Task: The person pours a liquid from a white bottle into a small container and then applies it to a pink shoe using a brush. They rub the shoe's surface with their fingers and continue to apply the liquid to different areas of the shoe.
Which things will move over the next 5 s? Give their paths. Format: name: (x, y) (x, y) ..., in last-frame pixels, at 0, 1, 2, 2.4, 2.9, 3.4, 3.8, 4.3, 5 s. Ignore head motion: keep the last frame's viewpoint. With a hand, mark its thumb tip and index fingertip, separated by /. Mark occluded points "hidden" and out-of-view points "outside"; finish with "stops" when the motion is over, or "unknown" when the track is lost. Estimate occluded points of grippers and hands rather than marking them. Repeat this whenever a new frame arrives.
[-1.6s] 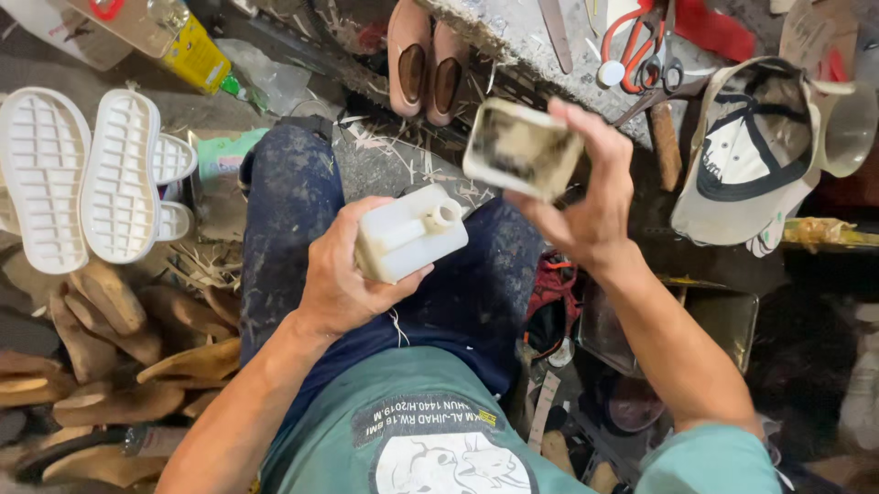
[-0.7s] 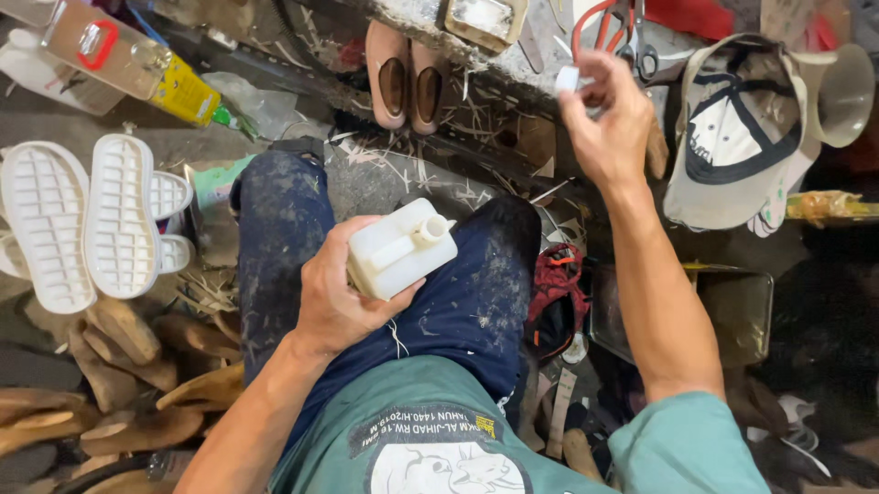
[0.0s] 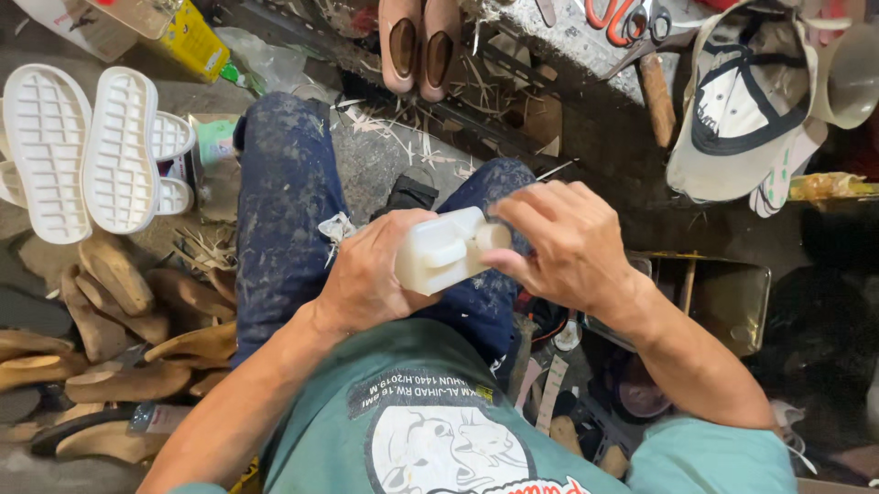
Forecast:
white plastic bottle: (445, 251) (447, 276) (136, 123) outside (17, 73) stops
small white bottle cap: (496, 239) (494, 265) hidden hidden hidden hidden hidden outside outside
white plastic primer bottle: hidden (85, 25) (85, 25) (85, 25) (85, 25) outside outside (277, 132) (395, 186)
small white bottle cap: hidden hidden hidden outside outside outside outside (254, 1) (478, 151)
left hand: (453, 287)/(440, 225) (439, 319)/(428, 254) (159, 189)/(17, 88) outside (50, 55)/outside (51, 4)/outside outside (234, 153)/(172, 46) (425, 222)/(413, 138)
right hand: (478, 268)/(496, 222) (468, 322)/(487, 248) (371, 245)/(376, 137) (299, 211)/(297, 165) (292, 244)/(289, 195) (282, 231)/(276, 181) (198, 56)/(175, 17) (220, 29)/(269, 23) (459, 171)/(469, 156)

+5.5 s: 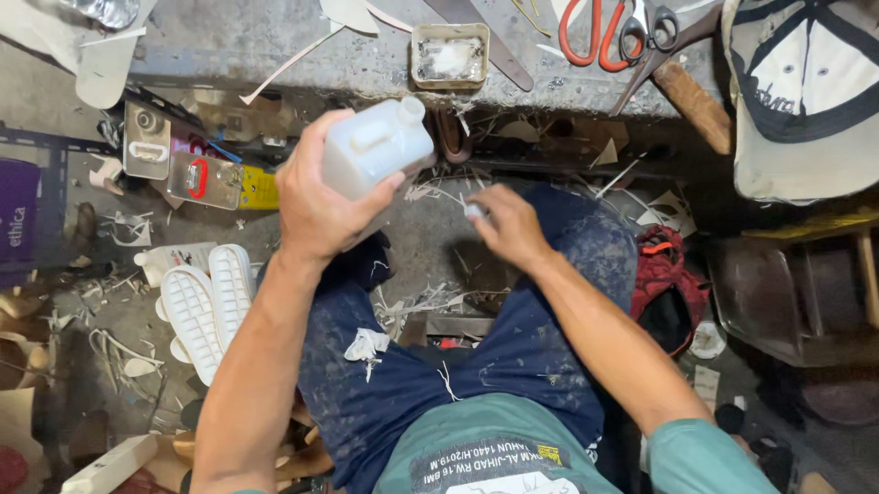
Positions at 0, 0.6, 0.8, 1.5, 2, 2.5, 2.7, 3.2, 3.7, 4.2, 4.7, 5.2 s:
white plastic primer bottle: (375, 148) (384, 98) (384, 96) (391, 88) (389, 86) (396, 78) (396, 69) (437, 234) (453, 380) (427, 418) (50, 283) (148, 224)
small white bottle cap: (474, 213) (463, 226) (463, 225) (462, 226) (461, 225) (461, 223) (473, 214) (495, 212) (497, 358) (480, 389) (249, 280) (136, 226)
left hand: (404, 187)/(346, 120) (403, 122)/(374, 55) (403, 118)/(370, 49) (405, 114)/(380, 48) (402, 114)/(371, 42) (411, 103)/(378, 34) (408, 96)/(367, 22) (448, 283)/(412, 204) (471, 407)/(447, 355) (446, 445)/(422, 393) (68, 285)/outside (169, 216)/(141, 240)
right hand: (472, 224)/(469, 208) (460, 237)/(456, 224) (461, 236)/(456, 224) (459, 236)/(454, 223) (460, 237)/(454, 223) (457, 235)/(457, 223) (472, 229)/(467, 212) (493, 236)/(492, 201) (503, 380)/(492, 358) (473, 422)/(477, 388) (466, 301)/(458, 284) (472, 297)/(476, 284)

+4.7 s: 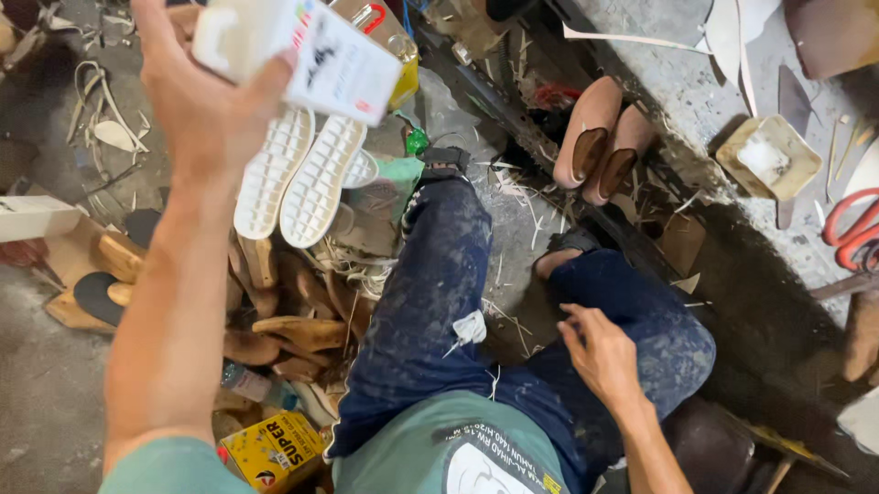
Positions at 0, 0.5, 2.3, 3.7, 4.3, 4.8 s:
white plastic primer bottle: (302, 52) (294, 32) hidden (311, 76) stops
small white bottle cap: (402, 177) (271, 8) hidden (289, 47) stops
pink shoe on a wooden last: hidden hidden hidden (495, 368) (446, 273) (423, 260)
pink loafer with brown lining: (588, 132) (588, 132) (588, 132) (588, 132) (568, 142) (564, 144)
left hand: (286, 59)/outside (313, 32)/(267, 31) (591, 353)/(600, 332) (455, 320)/(543, 341) (396, 240)/(478, 247) (373, 238)/(455, 244)
right hand: (566, 335)/(566, 315) (540, 323)/(543, 312) outside (694, 277)/(706, 263) (582, 139)/(590, 148) (563, 143)/(600, 144)

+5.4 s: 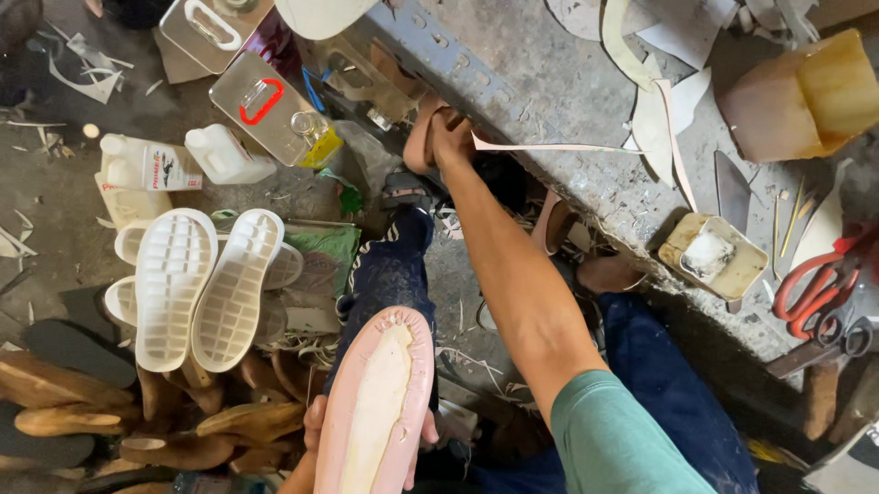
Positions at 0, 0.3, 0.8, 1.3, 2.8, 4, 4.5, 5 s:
pink shoe on a wooden last: (376, 412) (375, 416) (400, 437) (467, 488) outside outside outside outside
pink loafer with brown lining: (552, 222) (560, 215) (485, 173) (501, 216) stops
left hand: (313, 452)/(406, 411) (310, 441)/(408, 409) (348, 438)/(441, 407) (419, 465)/(502, 433) outside/(618, 484) outside outside outside/(562, 443)
right hand: (439, 114)/(461, 118) (530, 204)/(560, 213) (481, 152)/(512, 150) (577, 344)/(587, 329) outside outside outside (736, 359)/(799, 313)

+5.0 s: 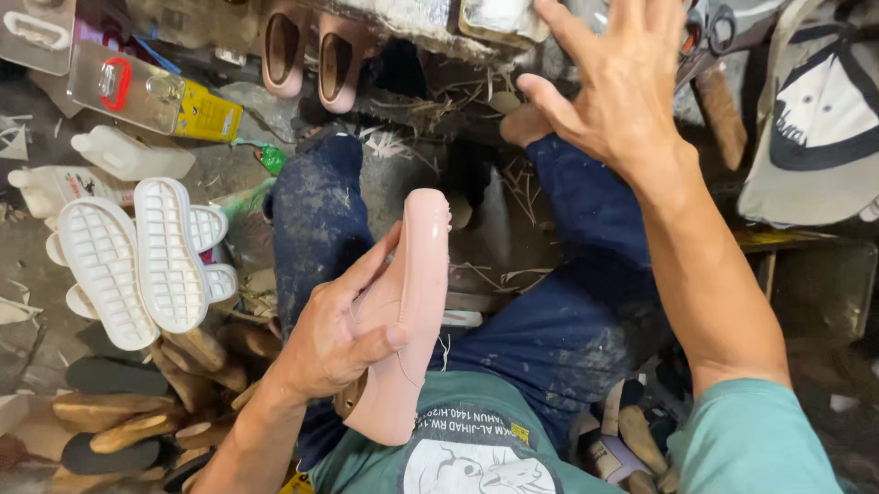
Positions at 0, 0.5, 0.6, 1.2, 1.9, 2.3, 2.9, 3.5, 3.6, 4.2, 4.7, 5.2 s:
pink shoe on a wooden last: (401, 318) (377, 279) (384, 280) (425, 320) (417, 313) (419, 322) (422, 328) (420, 329) (420, 329) (423, 336) (426, 340) (392, 314)
left hand: (405, 341)/(398, 239) (367, 282)/(364, 198) (374, 276)/(367, 194) (421, 313)/(414, 228) (417, 292)/(402, 221) (420, 305)/(412, 231) (430, 313)/(421, 237) (427, 319)/(421, 240) (427, 321)/(421, 242) (428, 347)/(426, 258) (425, 367)/(430, 272) (375, 301)/(383, 247)
right hand: (518, 85)/(551, 5) (520, 58)/(528, 8) (536, 59)/(555, 33) (486, 335)/(459, 271) (468, 387)/(448, 336) (490, 350)/(471, 290) (500, 361)/(469, 299) (500, 342)/(471, 285) (500, 343)/(475, 279) (513, 367)/(476, 308) (531, 313)/(492, 258) (514, 91)/(531, 18)

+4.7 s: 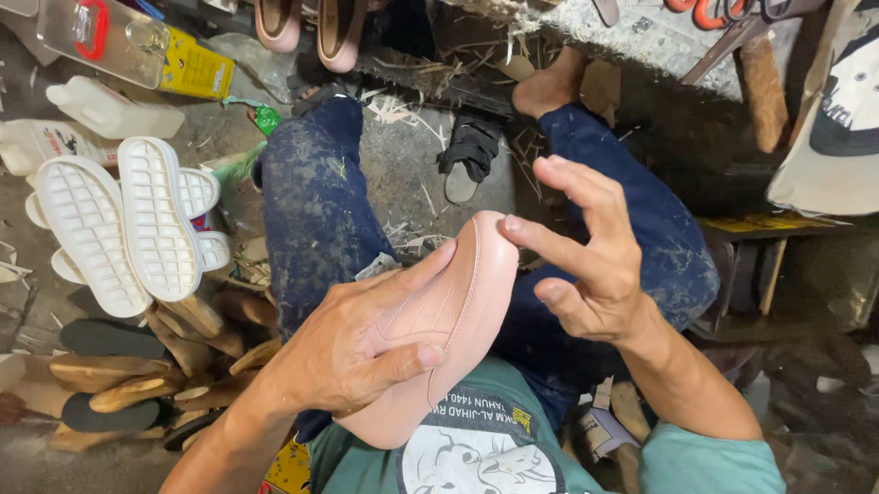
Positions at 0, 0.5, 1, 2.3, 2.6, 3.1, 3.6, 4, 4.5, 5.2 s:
pink shoe on a wooden last: (437, 329) (400, 298) (391, 241) (466, 284) (429, 260) (398, 228) (426, 221) (452, 249) (460, 259) (442, 260)
left hand: (436, 358)/(443, 255) (382, 286)/(391, 223) (363, 222)/(365, 173) (452, 283)/(447, 206) (412, 231)/(413, 179) (375, 204)/(382, 168) (408, 208)/(401, 146) (439, 246)/(429, 173) (450, 267)/(439, 186) (432, 256)/(422, 186)
right hand: (555, 308)/(513, 244) (545, 50)/outside (565, 4)/outside (517, 374)/(493, 319) (608, 178)/(635, 126) (525, 13)/outside (538, 326)/(524, 252) (513, 410)/(475, 358) (526, 383)/(493, 313) (508, 424)/(469, 362)

